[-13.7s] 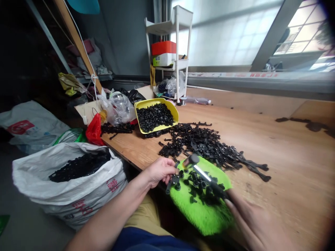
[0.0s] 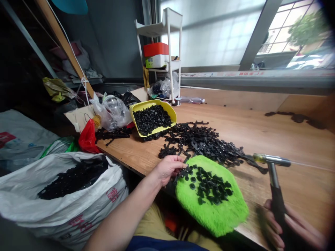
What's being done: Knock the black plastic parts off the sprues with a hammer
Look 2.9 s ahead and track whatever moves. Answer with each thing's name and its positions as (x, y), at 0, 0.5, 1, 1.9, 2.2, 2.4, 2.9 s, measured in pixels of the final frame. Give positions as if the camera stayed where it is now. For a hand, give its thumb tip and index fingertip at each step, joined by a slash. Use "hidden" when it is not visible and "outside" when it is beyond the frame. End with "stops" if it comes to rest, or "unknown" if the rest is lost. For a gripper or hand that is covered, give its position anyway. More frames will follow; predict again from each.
hammer with black handle and yellow tip: hidden (270, 183) (220, 181) (213, 177) (234, 177) (231, 175) (225, 172)

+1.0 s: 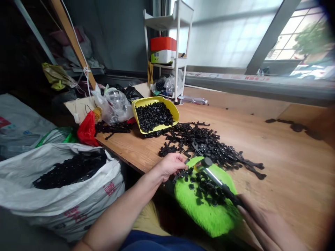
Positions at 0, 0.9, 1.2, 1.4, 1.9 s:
hammer with black handle and yellow tip: (219, 183) (212, 179) (234, 180) (230, 178) (224, 175)
left hand: (190, 168)/(185, 164) (191, 168)/(186, 164) (190, 167)/(189, 164) (191, 167)/(192, 165) (191, 166)/(192, 163)
right hand: (250, 220)/(238, 199) (239, 207)/(230, 196) (254, 232)/(249, 202) unknown

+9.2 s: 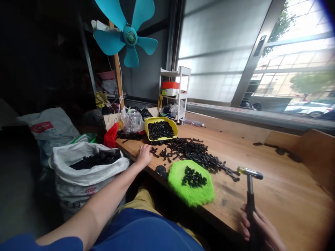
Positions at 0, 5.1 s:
hammer with black handle and yellow tip: (250, 192) (219, 185)
left hand: (151, 153)/(154, 148) (178, 168)/(176, 162)
right hand: (253, 213)/(245, 209) (224, 211)/(224, 205)

